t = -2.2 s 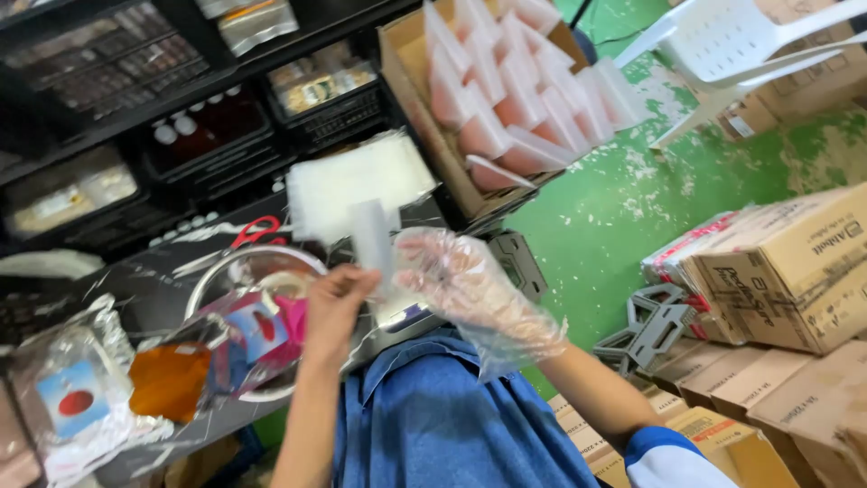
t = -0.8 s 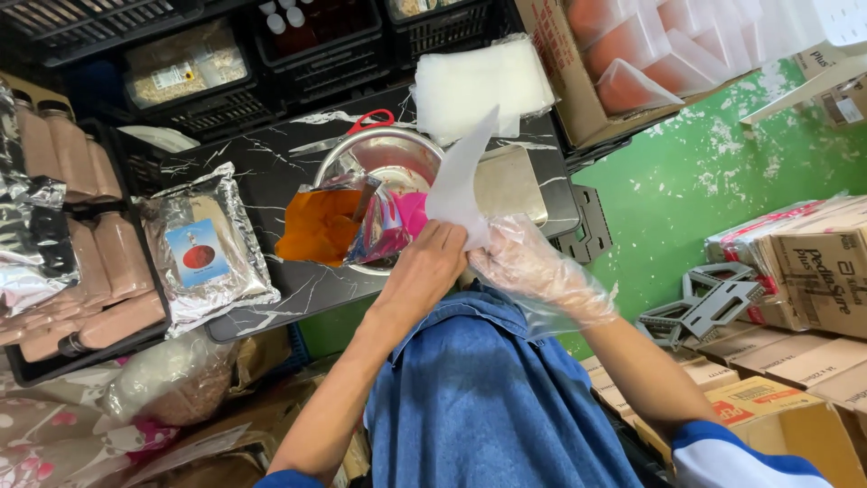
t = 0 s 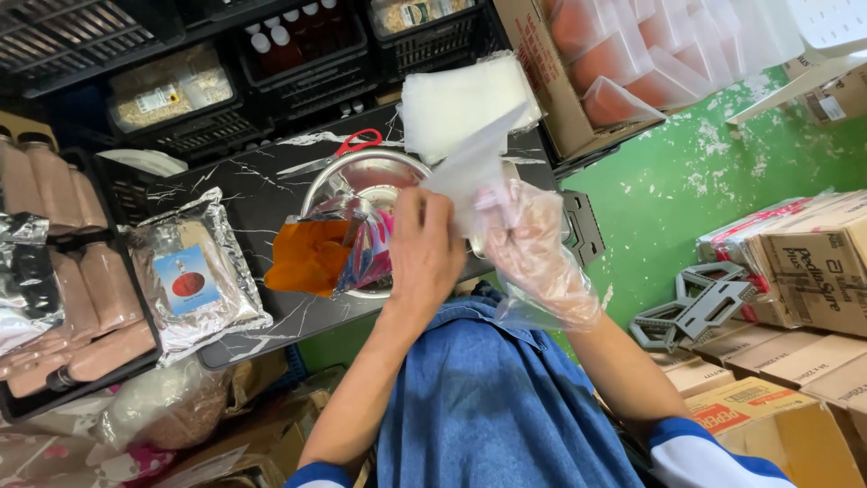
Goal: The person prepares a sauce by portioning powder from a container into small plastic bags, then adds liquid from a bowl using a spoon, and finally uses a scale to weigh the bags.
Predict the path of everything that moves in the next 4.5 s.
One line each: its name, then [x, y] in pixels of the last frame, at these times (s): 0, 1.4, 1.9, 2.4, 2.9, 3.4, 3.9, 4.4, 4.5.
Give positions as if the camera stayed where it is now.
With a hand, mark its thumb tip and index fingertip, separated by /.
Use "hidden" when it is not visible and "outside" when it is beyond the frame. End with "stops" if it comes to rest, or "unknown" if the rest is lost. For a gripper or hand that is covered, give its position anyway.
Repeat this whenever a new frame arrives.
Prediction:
small translucent plastic bag: [471, 169] [451, 192] [434, 184] [415, 188] [433, 182] [442, 216] [422, 386] [263, 373] [241, 388]
left hand: [441, 220]/[446, 219] [349, 191]/[354, 201] [330, 180]/[316, 188] [309, 179]/[309, 198] [322, 209]/[326, 222] [332, 219]/[326, 208] [433, 399]/[489, 322] [291, 433]/[265, 317] [277, 445]/[241, 326]
right hand: [469, 207]/[471, 228] [520, 201]/[517, 213] [512, 200]/[511, 218] [504, 201]/[506, 227] [521, 178]/[516, 203] [626, 263]/[579, 191] [456, 380]/[418, 375] [326, 353]/[305, 326] [324, 330]/[302, 305]

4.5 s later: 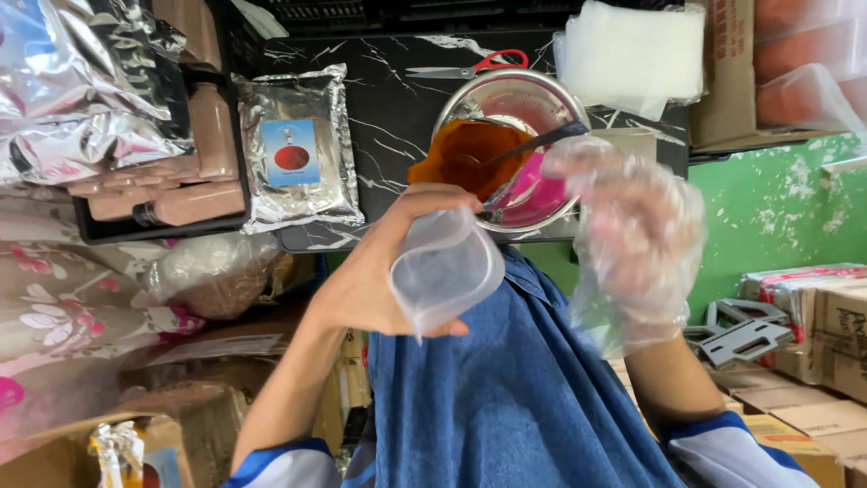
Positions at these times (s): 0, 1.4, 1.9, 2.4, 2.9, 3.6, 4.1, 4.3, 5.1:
small translucent plastic bag: [444, 268] [376, 213] [393, 207] [348, 176] [386, 218] [406, 219] [382, 175] [389, 170] [417, 160]
long-handled metal ladle: [526, 145] [526, 145] [526, 145] [513, 146] [507, 188] [496, 182] [553, 170] [556, 166] [507, 166]
left hand: [465, 337]/[464, 203] [422, 247]/[385, 151] [453, 265]/[422, 153] [389, 223]/[354, 126] [385, 212]/[393, 164] [414, 229]/[421, 170] [414, 223]/[386, 133] [421, 229]/[388, 128] [456, 213]/[409, 111]
right hand: [569, 232]/[554, 198] [498, 254]/[478, 234] [477, 197]/[482, 161] [528, 137]/[562, 85] [481, 176]/[491, 193] [510, 163]/[492, 194] [625, 147]/[599, 182] [630, 151]/[608, 176] [556, 151]/[540, 177]

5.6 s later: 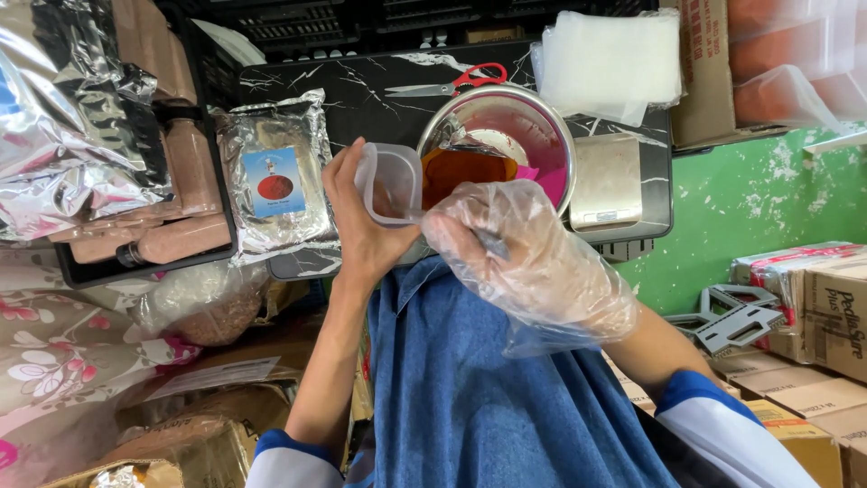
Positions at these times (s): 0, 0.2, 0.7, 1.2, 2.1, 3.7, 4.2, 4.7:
small translucent plastic bag: [389, 184] [385, 184] [362, 195] [389, 204] [390, 203] [405, 183] [379, 186] [378, 206]
long-handled metal ladle: [431, 220] [434, 207] [565, 202] [522, 168] [519, 180] [449, 199] [487, 185] [486, 231]
left hand: [438, 207]/[361, 142] [440, 212]/[353, 139] [392, 226]/[352, 151] [397, 214]/[395, 153] [403, 229]/[401, 151] [454, 208]/[372, 139] [437, 211]/[349, 143] [425, 245]/[363, 173]
right hand: [446, 223]/[451, 227] [456, 200]/[457, 222] [645, 170]/[630, 198] [513, 160]/[520, 174] [567, 164]/[545, 190] [466, 196]/[463, 212] [577, 234]/[588, 192] [511, 248]/[503, 233]

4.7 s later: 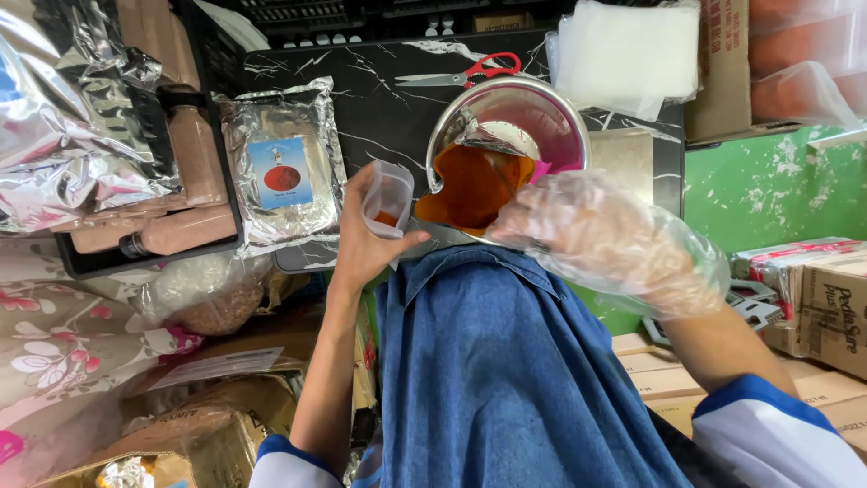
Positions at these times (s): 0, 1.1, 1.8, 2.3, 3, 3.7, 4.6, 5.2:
small translucent plastic bag: [387, 199] [399, 209] [391, 199] [412, 197] [370, 186] [359, 184] [364, 168] [369, 169]
long-handled metal ladle: [499, 228] [523, 191] [577, 171] [577, 181] [401, 190] [400, 172] [521, 149] [578, 196]
left hand: [434, 240]/[372, 165] [442, 245]/[392, 170] [430, 238]/[376, 159] [454, 239]/[399, 153] [428, 209]/[344, 145] [420, 202]/[342, 133] [413, 204]/[328, 128] [421, 205]/[333, 135]
right hand: [524, 246]/[517, 231] [559, 164]/[551, 199] [649, 143]/[652, 168] [673, 141]/[655, 177] [388, 194]/[384, 182] [374, 175]/[381, 167] [644, 128]/[592, 163] [674, 162]/[628, 236]

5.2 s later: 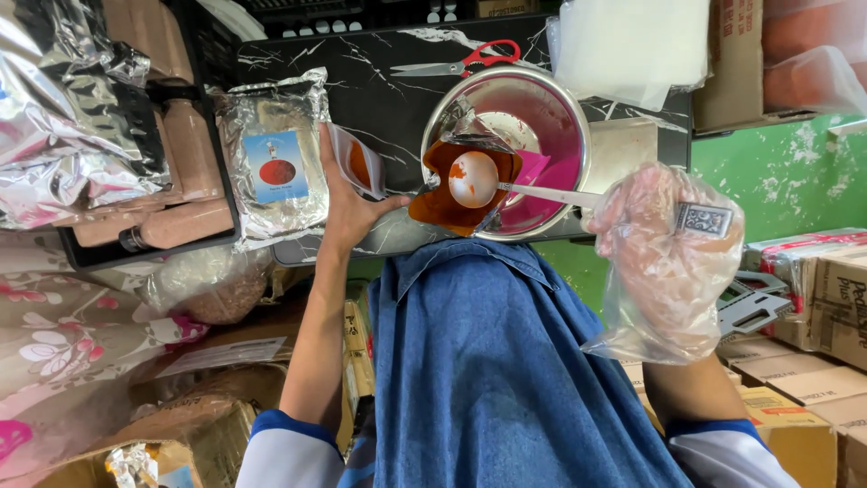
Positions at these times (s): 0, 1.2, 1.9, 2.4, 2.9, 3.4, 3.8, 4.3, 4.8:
small translucent plastic bag: [356, 163] [360, 159] [360, 159] [360, 159] [360, 159] [360, 159] [362, 157] [381, 158] [386, 166]
long-handled metal ladle: [555, 195] [497, 200] [513, 218] [534, 193] [568, 187] [576, 193] [580, 199] [586, 177] [436, 174]
open pink foil pouch of orange powder: [471, 190] [469, 177] [495, 172] [481, 177] [474, 186] stops
left hand: [410, 198]/[319, 128] [450, 215]/[415, 168] [490, 218]/[429, 157] [466, 228]/[410, 161] [406, 247]/[385, 210] [400, 209]/[307, 107] [395, 177]/[330, 117] [400, 193]/[356, 112] [410, 201]/[353, 116]
right hand: [652, 162]/[607, 238] [482, 204]/[493, 228] [509, 227]/[529, 256] [581, 183]/[572, 209] [635, 183]/[625, 212] [669, 166]/[648, 208] [705, 164]/[677, 218] [741, 142]/[699, 193] [492, 158]/[455, 131]

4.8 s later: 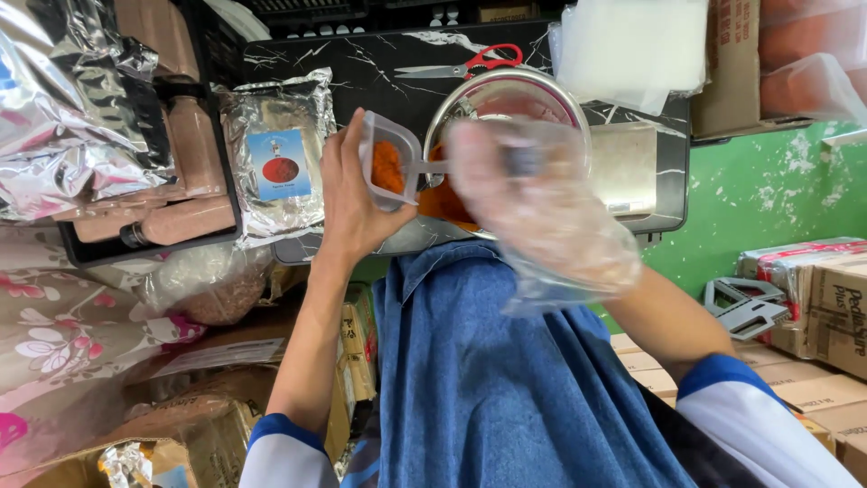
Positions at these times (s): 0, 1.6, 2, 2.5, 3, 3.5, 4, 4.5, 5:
small translucent plastic bag: [389, 163] [371, 154] [371, 154] [371, 154] [371, 154] [371, 154] [376, 151] [368, 153] [361, 166]
long-handled metal ladle: [440, 167] [555, 200] [508, 200] [533, 185] [528, 199] [580, 189] [606, 188] [531, 150] [370, 141]
open pink foil pouch of orange powder: [444, 199] [444, 199] [492, 175] [499, 172] [513, 172] stops
left hand: [411, 198]/[357, 112] [410, 223]/[404, 192] [410, 205]/[421, 162] [411, 206]/[417, 159] [422, 207]/[426, 154] [391, 232]/[296, 164] [419, 179]/[338, 111] [405, 179]/[340, 112] [410, 183]/[334, 121]
right hand: [496, 152]/[460, 123] [612, 223]/[614, 253] [524, 205]/[531, 235] [603, 159]/[574, 199] [562, 195]/[559, 223] [639, 191]/[642, 215] [743, 157]/[699, 212] [653, 133]/[623, 142] [358, 151]/[359, 136]

